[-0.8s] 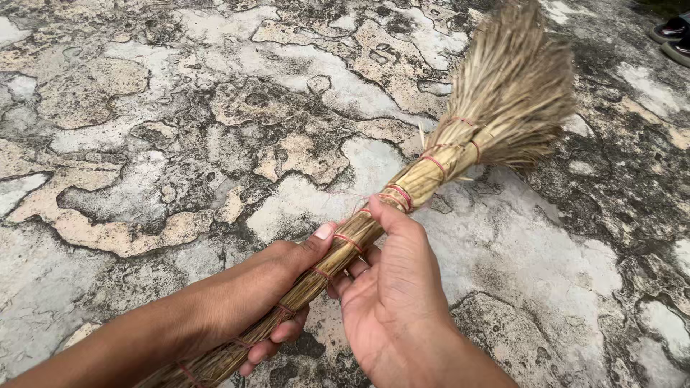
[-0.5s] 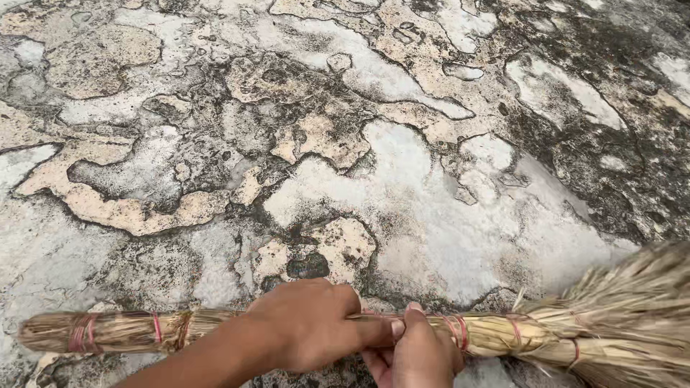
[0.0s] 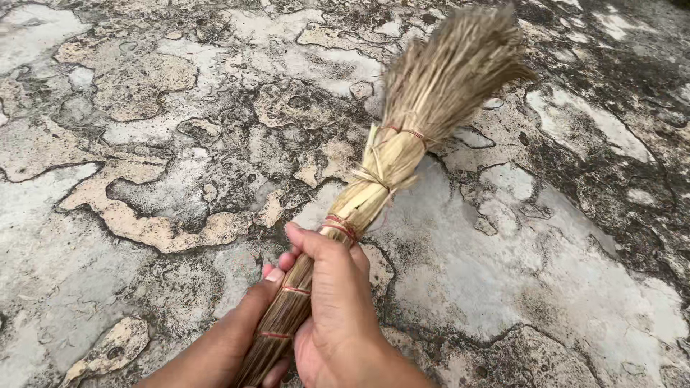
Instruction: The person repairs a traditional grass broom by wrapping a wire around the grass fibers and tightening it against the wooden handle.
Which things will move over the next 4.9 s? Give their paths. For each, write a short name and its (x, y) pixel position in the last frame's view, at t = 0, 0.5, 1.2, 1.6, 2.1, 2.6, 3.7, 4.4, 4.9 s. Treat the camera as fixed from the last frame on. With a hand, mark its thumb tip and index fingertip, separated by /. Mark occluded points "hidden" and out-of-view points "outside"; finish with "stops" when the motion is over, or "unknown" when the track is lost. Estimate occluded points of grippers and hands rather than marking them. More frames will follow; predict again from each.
grass broom: (345, 221) (248, 199) (262, 232) outside (156, 193) (435, 248) (436, 227) (412, 272) (331, 172)
left hand: (280, 267)/(307, 314) (261, 282)/(276, 307) (38, 233)/(79, 214) (49, 205)/(76, 158) (85, 240)/(113, 198) (227, 257)/(230, 217) (378, 237)/(390, 292) (333, 282)/(314, 299) (360, 222)/(358, 262)
right hand: (299, 228)/(307, 243) (211, 222)/(231, 226) (244, 247)/(259, 213) outside (127, 209)/(115, 185) (443, 265)/(404, 255) (395, 236)/(403, 242) (354, 257)/(358, 270) (309, 183)/(325, 187)

